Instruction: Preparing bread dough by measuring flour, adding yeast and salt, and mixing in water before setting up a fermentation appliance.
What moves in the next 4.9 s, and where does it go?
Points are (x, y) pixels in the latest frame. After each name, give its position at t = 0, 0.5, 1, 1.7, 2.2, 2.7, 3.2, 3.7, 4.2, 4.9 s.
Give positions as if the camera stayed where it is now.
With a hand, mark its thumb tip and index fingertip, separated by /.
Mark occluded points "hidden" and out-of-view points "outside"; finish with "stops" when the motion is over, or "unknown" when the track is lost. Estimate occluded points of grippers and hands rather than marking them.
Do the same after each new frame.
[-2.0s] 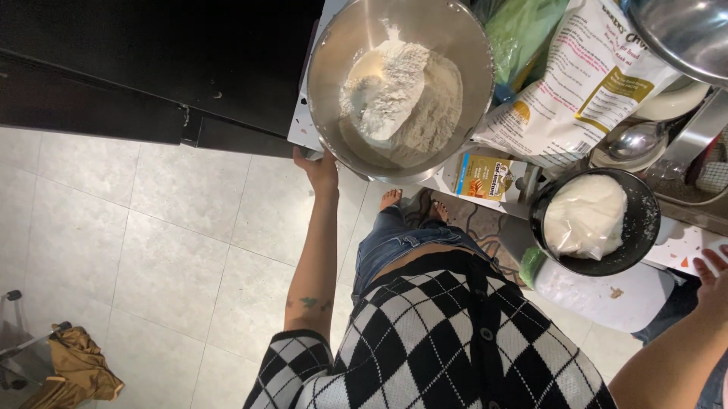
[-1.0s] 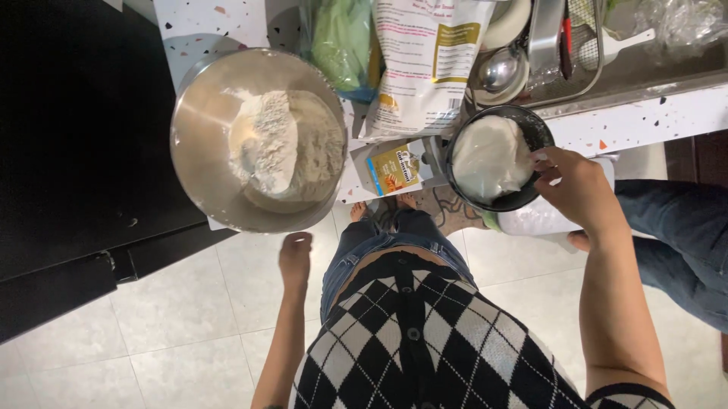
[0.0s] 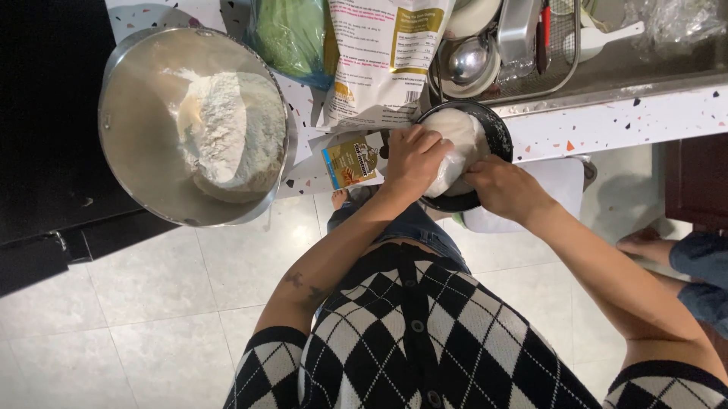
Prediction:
plastic bag of white salt: (454, 145) (450, 146) (456, 144) (454, 144) (442, 156) (391, 163) stops
left hand: (443, 154)/(449, 149) (438, 148)/(445, 140) (443, 145)/(446, 136) (443, 141)/(445, 135) (445, 147)/(448, 142) (384, 228)/(377, 206) (231, 275)/(223, 264) (258, 189)/(256, 182) (235, 122)/(225, 116) (266, 163)/(258, 155)
right hand: (483, 187)/(469, 185) (459, 200)/(461, 191) (453, 194)/(459, 192) (471, 177)/(470, 173) (489, 131)/(488, 151) (433, 85)/(462, 115) (183, 124)/(209, 139) (199, 107)/(225, 128) (222, 97)/(248, 126) (221, 105)/(246, 130)

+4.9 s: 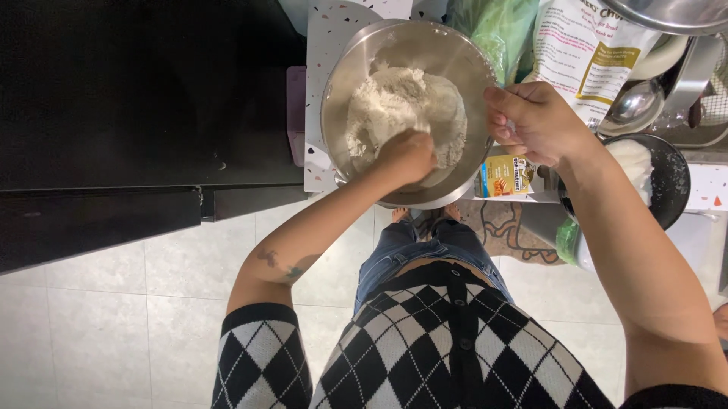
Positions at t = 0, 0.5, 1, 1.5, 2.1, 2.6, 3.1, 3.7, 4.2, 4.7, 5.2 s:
black bowl: (637, 184) (637, 184) (637, 184) (637, 184) (637, 184) (637, 184) (637, 184) (637, 184) (637, 184) (637, 184) (608, 187)
plastic bag of white salt: (631, 168) (631, 168) (631, 168) (631, 168) (631, 168) (631, 168) (631, 168) (631, 168) (631, 168) (631, 168) (629, 187)
left hand: (435, 160)/(424, 152) (413, 115)/(407, 105) (404, 85)/(398, 60) (378, 100)/(392, 59) (381, 111)/(389, 63) (356, 66)/(406, 68) (360, 72)/(409, 91) (350, 70)/(371, 63) (356, 120)/(363, 48) (530, 243)/(536, 211) (565, 258)/(563, 232)
right hand: (490, 94)/(505, 121) (493, 96)/(508, 124) (456, 97)/(474, 124) (433, 103)/(453, 131) (399, 136)/(401, 147) (399, 101)/(402, 65) (426, 86)/(415, 58) (410, 111)/(407, 64) (413, 113)/(430, 72) (688, 193)/outside (650, 214)/(636, 216)

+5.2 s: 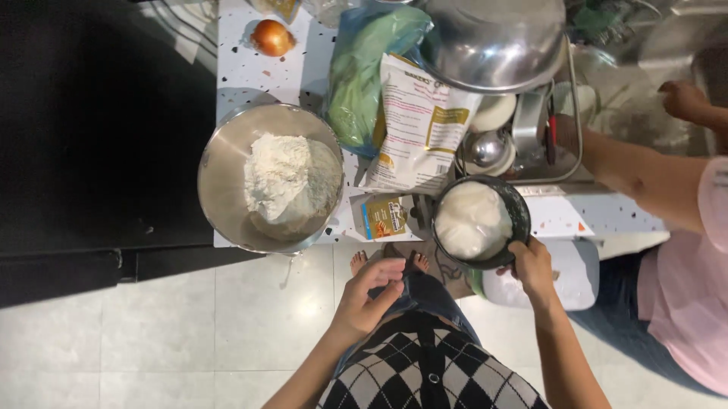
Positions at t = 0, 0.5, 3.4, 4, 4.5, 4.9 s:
black bowl: (481, 222) (452, 118) (291, 59) stops
plastic bag of white salt: (472, 220) (440, 118) (289, 59) stops
clear glass mug: (330, 9) (330, 9) (412, 48) (643, 105) (713, 25) outside
left hand: (401, 287)/(401, 264) (335, 296)/(340, 258) (294, 243)/(291, 216) (611, 127)/(597, 109) (689, 41)/(658, 49) (703, 21)/(674, 29)
right hand: (516, 242)/(508, 246) (494, 139)/(490, 148) (420, 88)/(440, 78) (727, 94)/(721, 53) outside outside

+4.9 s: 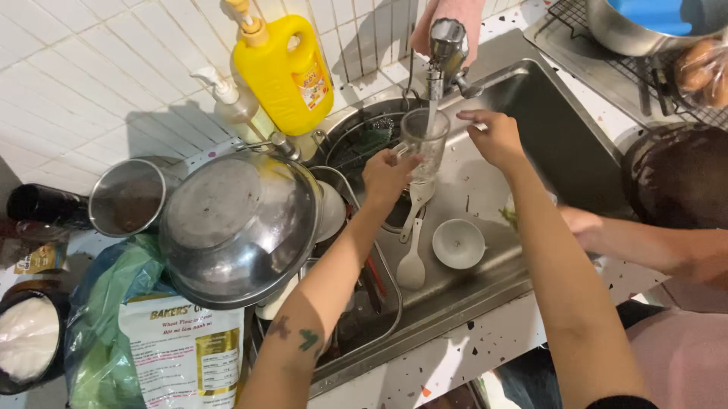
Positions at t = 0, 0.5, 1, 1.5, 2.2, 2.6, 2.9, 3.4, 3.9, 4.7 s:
clear glass mug: (422, 144) (376, 161) (417, 143) (426, 144) (524, 152) (475, 160) (432, 146) (429, 146) (428, 146) (433, 136)
left hand: (418, 157)/(402, 168) (374, 180)/(360, 170) (414, 159)/(405, 160) (420, 159)/(413, 153) (445, 117)/(450, 122) (425, 134)/(417, 154) (390, 181)/(390, 156) (416, 162)/(401, 161) (412, 162)/(398, 161) (381, 227)/(372, 199)
right hand: (469, 129)/(457, 112) (410, 117)/(412, 130) (478, 121)/(474, 133) (444, 171)/(444, 123) (506, 172)/(536, 124) (460, 174)/(485, 130) (418, 161)/(443, 116) (415, 160)/(439, 116) (413, 162)/(435, 116) (420, 148)/(443, 107)

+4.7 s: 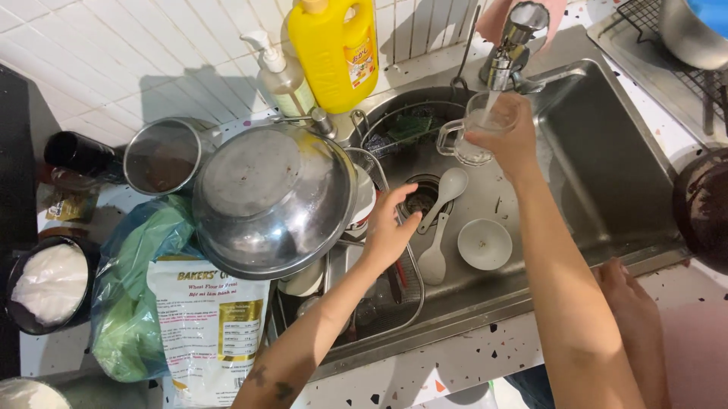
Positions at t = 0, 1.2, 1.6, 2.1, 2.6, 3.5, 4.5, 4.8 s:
clear glass mug: (483, 127) (515, 117) (474, 257) outside outside outside outside outside
left hand: (418, 215)/(413, 186) outside/(324, 396) outside outside outside outside outside outside
right hand: (467, 138)/(498, 98) (514, 118)/(551, 83) (459, 267)/(502, 230) outside outside outside outside outside

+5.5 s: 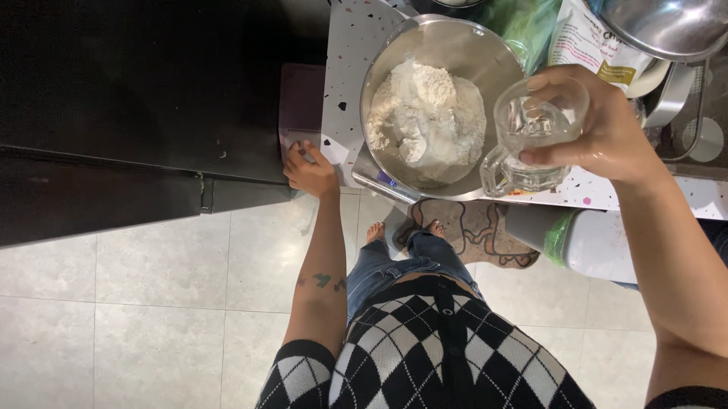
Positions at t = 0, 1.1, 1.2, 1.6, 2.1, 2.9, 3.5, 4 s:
clear glass mug: (538, 133) (517, 136) (516, 133) (519, 110) (512, 114) (506, 126) (511, 133) (524, 152)
right hand: (527, 161)/(534, 87) (501, 153)/(505, 94) (501, 151)/(505, 92) (507, 139)/(517, 70) (502, 136)/(509, 73) (494, 145)/(497, 88) (489, 142)/(495, 92) (485, 156)/(495, 119)

